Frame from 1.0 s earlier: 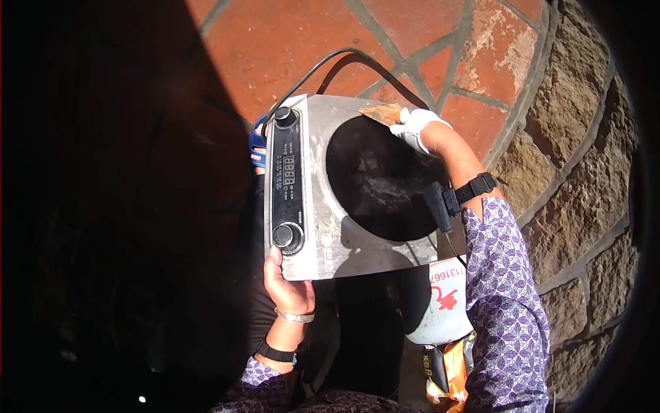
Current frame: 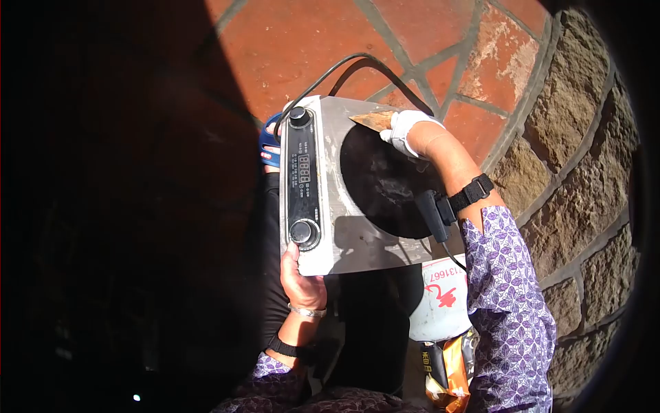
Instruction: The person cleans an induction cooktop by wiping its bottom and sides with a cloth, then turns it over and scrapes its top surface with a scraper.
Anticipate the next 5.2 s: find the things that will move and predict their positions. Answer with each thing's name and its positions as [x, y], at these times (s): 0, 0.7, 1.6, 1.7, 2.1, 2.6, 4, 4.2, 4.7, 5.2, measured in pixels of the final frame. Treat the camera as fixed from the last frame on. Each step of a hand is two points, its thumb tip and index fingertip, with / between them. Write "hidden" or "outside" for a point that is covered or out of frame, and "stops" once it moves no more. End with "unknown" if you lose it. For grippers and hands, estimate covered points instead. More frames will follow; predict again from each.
silver induction cooktop with black glass plate: [368, 185] [365, 184] [360, 186] [360, 186] [361, 187] [360, 187] [388, 196] [392, 196] [388, 197] [398, 201]
rusty metal scraper: [377, 122] [364, 140] [359, 137] [357, 133] [355, 153] [353, 157] [456, 235] [469, 255] [463, 258] [471, 210]
left hand: [287, 242]/[300, 232] [290, 243]/[302, 231] [290, 242]/[303, 229] [289, 241]/[302, 228] [287, 240]/[301, 227] [288, 244]/[300, 226] [292, 242]/[302, 220] [293, 242]/[305, 220] [285, 241]/[300, 221] [303, 246]/[312, 222]
right hand: [385, 128]/[399, 130] [380, 154]/[390, 142] [375, 149]/[384, 135] [371, 146]/[381, 135] [376, 172]/[384, 155] [374, 178]/[384, 163] [466, 261]/[473, 234] [479, 281]/[483, 263] [473, 276]/[475, 249] [466, 226]/[462, 215]

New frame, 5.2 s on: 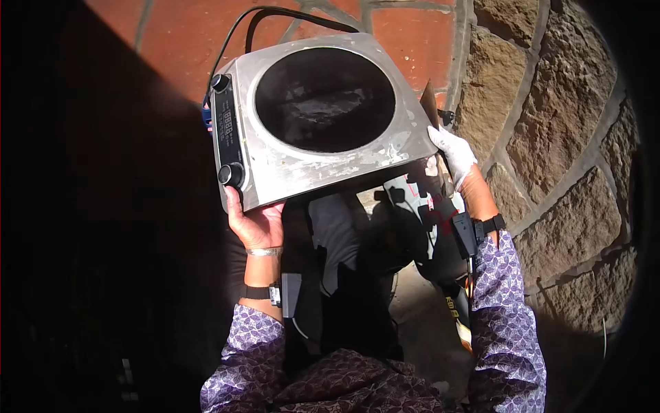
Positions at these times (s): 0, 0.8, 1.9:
rusty metal scraper: [431, 109] [399, 131] [395, 153]
left hand: [225, 186]/[241, 166] [288, 166]/[301, 157] [278, 166]/[301, 156]
right hand: [429, 127]/[426, 119] [416, 152]/[419, 121] [424, 157]/[404, 127]

